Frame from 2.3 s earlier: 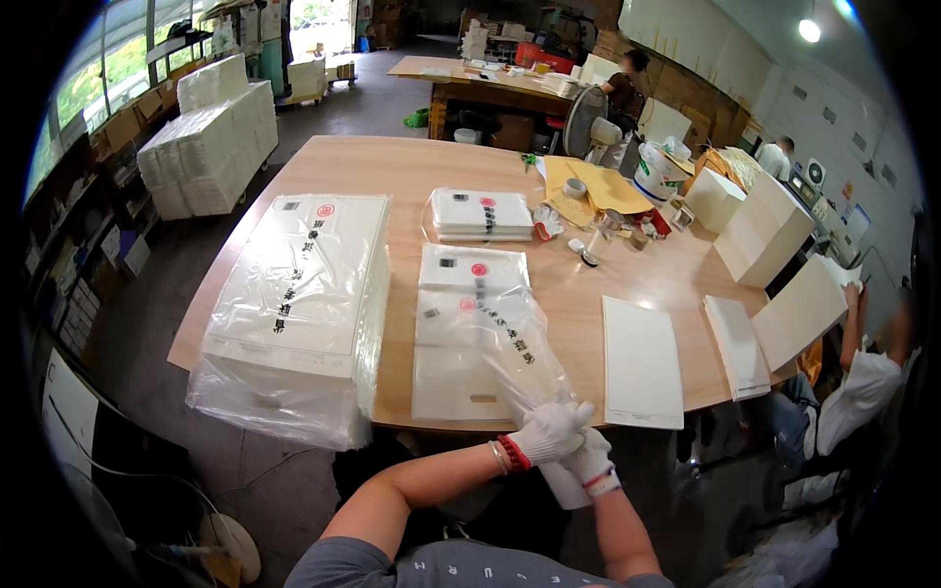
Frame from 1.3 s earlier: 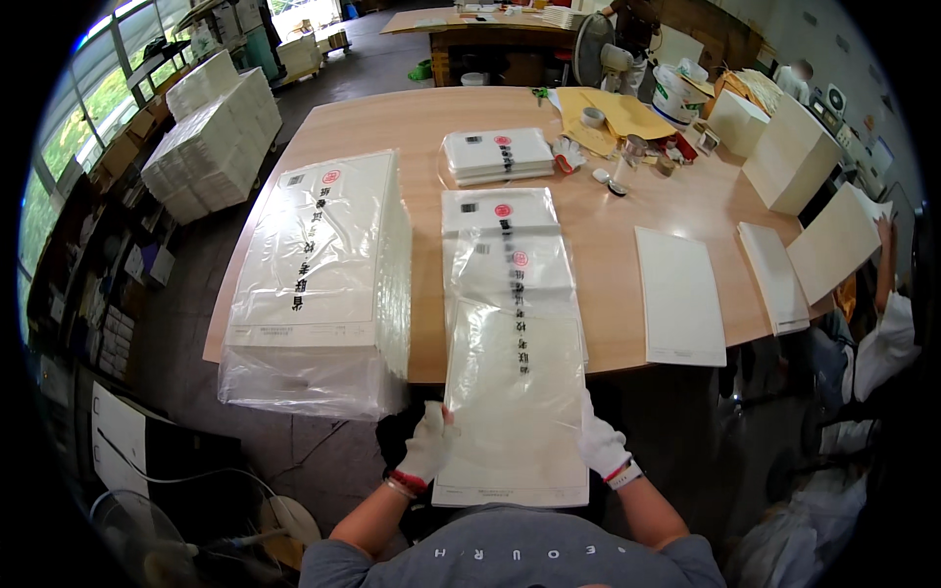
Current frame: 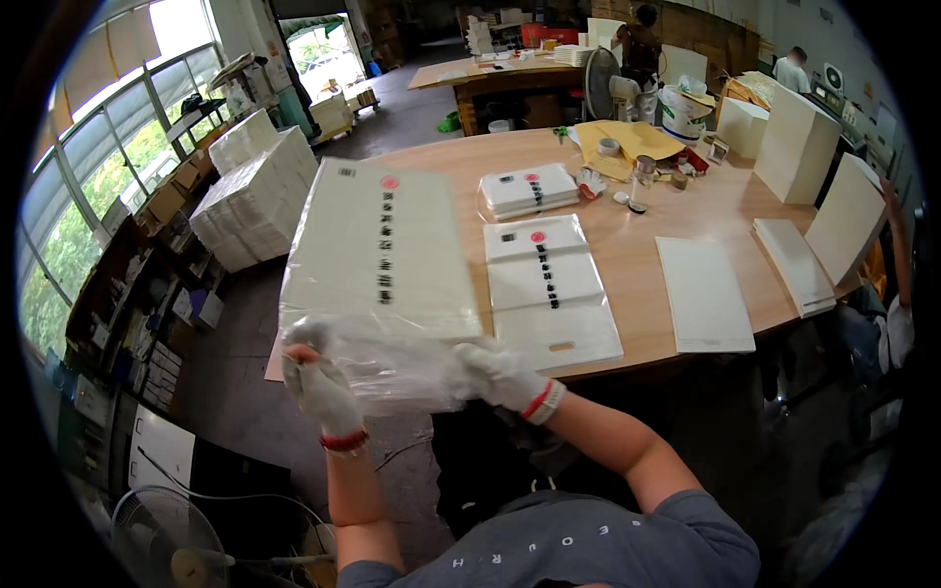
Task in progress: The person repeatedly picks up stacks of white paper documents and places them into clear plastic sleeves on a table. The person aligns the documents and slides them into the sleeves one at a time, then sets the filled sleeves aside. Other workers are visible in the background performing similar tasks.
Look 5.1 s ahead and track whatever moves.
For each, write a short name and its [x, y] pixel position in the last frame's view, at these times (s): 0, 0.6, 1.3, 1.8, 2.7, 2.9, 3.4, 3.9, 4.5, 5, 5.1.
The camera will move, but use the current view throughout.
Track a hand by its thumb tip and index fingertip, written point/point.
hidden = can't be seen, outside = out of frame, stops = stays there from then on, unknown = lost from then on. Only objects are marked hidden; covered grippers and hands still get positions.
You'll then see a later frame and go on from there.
bundle of white paper sheets: [382, 253] [373, 270] stops
clear printed plastic sleeve: [548, 290] [548, 290] [544, 285] [550, 277] [554, 302] [554, 302] [554, 302] [556, 312] [552, 309] [574, 287] [568, 299]
bundle of white paper sheets: [704, 293] [704, 293] [704, 293] [704, 293] [707, 293] [694, 326] [658, 363] [703, 341] [645, 373] [585, 344] [575, 357]
left hand: [299, 363]/[312, 365] [517, 409]/[517, 403] [547, 323]/[547, 324] [563, 281]/[565, 269] [620, 388]/[622, 381] [637, 380]/[647, 385] [638, 446]/[637, 407] [606, 349]/[608, 337] [574, 291]/[579, 281] [612, 354]/[616, 334] [588, 365]/[594, 346]
right hand: [466, 364]/[454, 359] [555, 430]/[549, 428] [562, 328]/[559, 328] [550, 324]/[551, 319] [689, 349]/[686, 345] [665, 377]/[666, 373] [656, 397]/[650, 390] [687, 397]/[696, 379] [679, 420]/[681, 401] [618, 358]/[638, 336] [617, 338]/[637, 321]

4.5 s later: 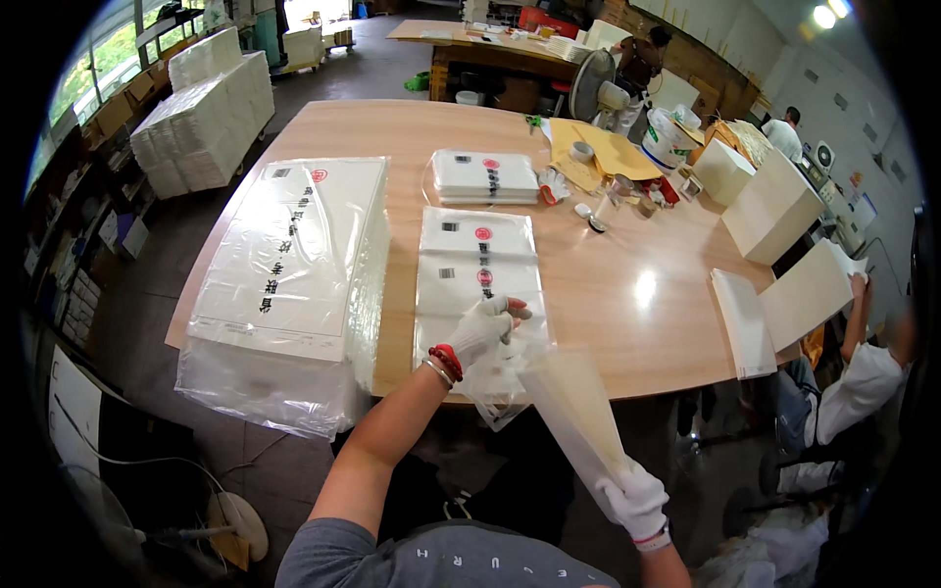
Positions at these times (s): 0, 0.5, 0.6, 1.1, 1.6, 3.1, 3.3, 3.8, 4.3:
clear printed plastic sleeve: [485, 326] [515, 307] [505, 315] [494, 358] [491, 428] [289, 243] stops
bundle of white paper sheets: [578, 423] [514, 369] [500, 379] [487, 425] [493, 426] [289, 243] stops
left hand: [517, 317]/[523, 305] [545, 394]/[553, 373] [514, 396]/[525, 377] [432, 415]/[425, 406] [422, 518]/[433, 500] [373, 440]/[377, 439] [458, 442]/[460, 438] [480, 377]/[472, 357] [480, 379]/[472, 361]
right hand: [605, 480]/[611, 461] [548, 394]/[575, 374] [551, 372]/[576, 357] [544, 428]/[571, 393] [532, 525]/[529, 514] [627, 410]/[617, 415] [714, 422]/[706, 421] [737, 411]/[730, 411] [707, 382]/[701, 384]

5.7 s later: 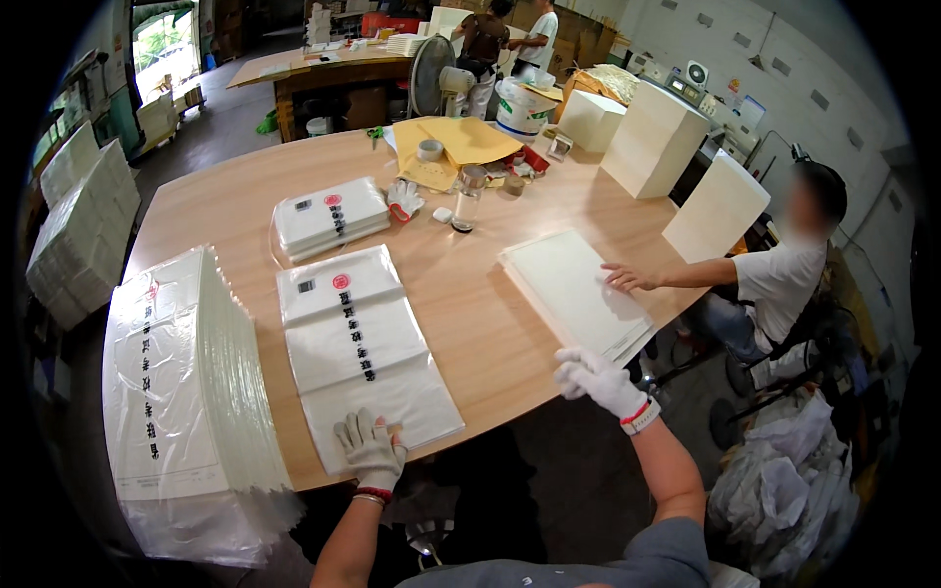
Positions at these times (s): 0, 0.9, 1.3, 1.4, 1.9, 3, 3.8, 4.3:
bundle of white paper sheets: hidden hidden hidden hidden hidden [532, 326] [493, 416] [487, 424]
thick stack of white papers: [576, 298] [526, 328] stops
left hand: [396, 440]/[379, 422] [395, 438]/[380, 424] [386, 415]/[379, 417] [387, 415]/[383, 414] [367, 374]/[369, 366] [497, 465]/[499, 451] [483, 511]/[469, 472] [373, 383]/[383, 367]
right hand: [570, 366]/[561, 357] [580, 315]/[604, 302] [456, 448]/[448, 440] [427, 445]/[419, 441] [420, 426]/[426, 406] [541, 377]/[541, 373] [493, 470]/[490, 450] [533, 491]/[529, 475]

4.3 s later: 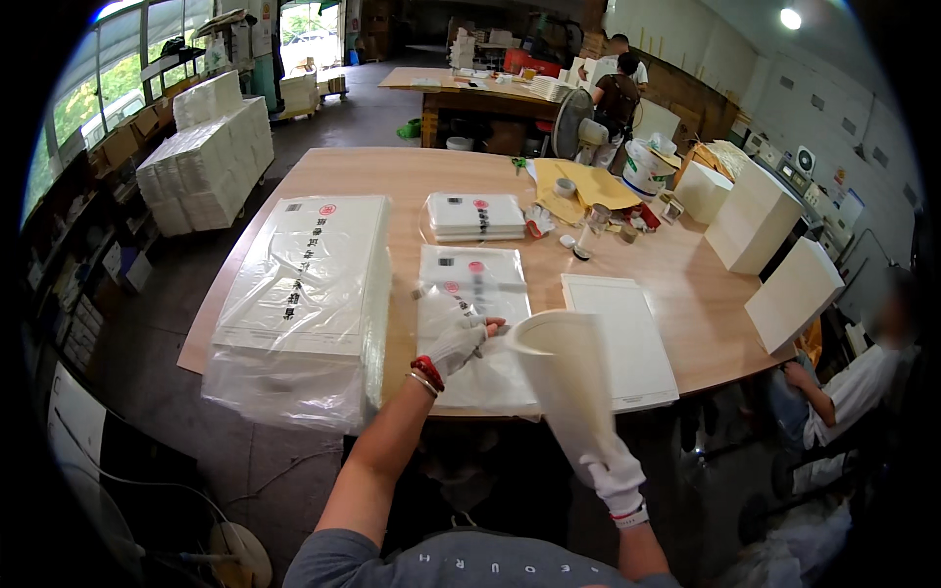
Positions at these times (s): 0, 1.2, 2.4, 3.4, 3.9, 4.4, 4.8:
clear printed plastic sleeve: [475, 326] [485, 380] [413, 331] [306, 270] stops
bundle of white paper sheets: [570, 391] [483, 435] [413, 323] [306, 270] stops
clear printed plastic sleeve: hidden [490, 327] [490, 327] [490, 327] [477, 310] [484, 302] [488, 314]
left hand: [496, 332]/[505, 325] [421, 428]/[414, 412] [356, 447]/[351, 450] [487, 391]/[484, 383] [488, 366]/[480, 369] [487, 335]/[486, 334] [495, 363]/[492, 333]
right hand: [589, 458]/[591, 439] [529, 436]/[550, 405] [479, 417]/[462, 403] [497, 482]/[489, 481] [495, 387]/[487, 389] [498, 372]/[507, 363] [484, 406]/[486, 391]

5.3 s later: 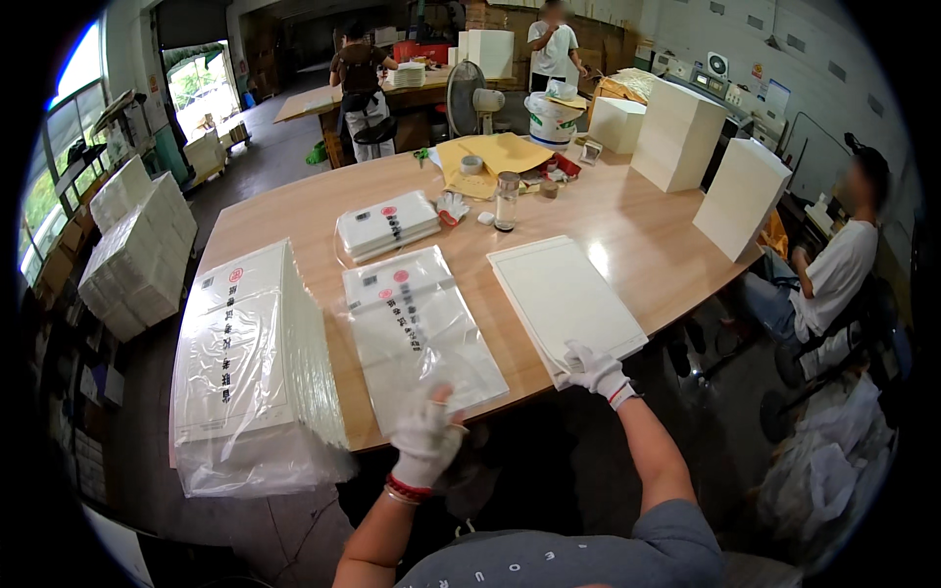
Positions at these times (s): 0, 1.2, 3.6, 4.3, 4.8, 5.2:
clear printed plastic sleeve: [421, 344] [421, 340] [442, 439] [234, 342] stops
bundle of white paper sheets: [568, 301] [575, 379] [441, 435] [233, 339] stops
left hand: [462, 418]/[453, 389] [492, 386]/[476, 360] [440, 513]/[443, 512] [212, 479]/[213, 473] [450, 396]/[442, 391] [440, 373]/[436, 376]
right hand: [566, 373]/[572, 346] [576, 418]/[582, 402] [547, 477]/[529, 475] [326, 455]/[326, 462] [494, 476]/[489, 476] [448, 381]/[442, 382]

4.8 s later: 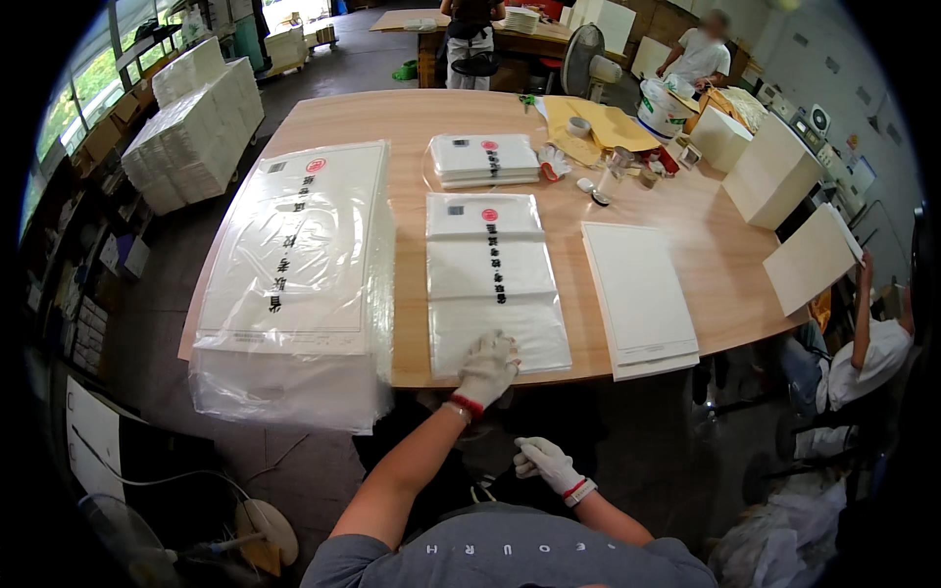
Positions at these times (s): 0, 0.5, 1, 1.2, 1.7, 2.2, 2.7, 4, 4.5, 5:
clear printed plastic sleeve: [496, 284] [499, 277] [499, 278] [489, 284] [496, 294] [496, 294] [496, 294] [484, 299] [498, 333] [509, 415]
bundle of white paper sheets: hidden hidden hidden hidden [643, 295] [614, 358] [598, 364] [490, 375] [499, 398] [505, 411]
left hand: [509, 355]/[503, 347] [504, 328]/[498, 328] [520, 289]/[518, 268] [523, 310]/[515, 274] [500, 343]/[498, 309] [574, 400]/[572, 394] [564, 456]/[564, 413] [486, 347]/[498, 330] [445, 390]/[437, 379] [447, 513]/[443, 506]
right hand: [524, 447]/[516, 444] [514, 339]/[505, 338] [499, 322]/[506, 313] [488, 351]/[491, 340] [619, 355]/[635, 330] [580, 431]/[578, 422] [577, 412]/[575, 409] [538, 337]/[561, 304] [563, 411]/[571, 374] [555, 517]/[546, 496]

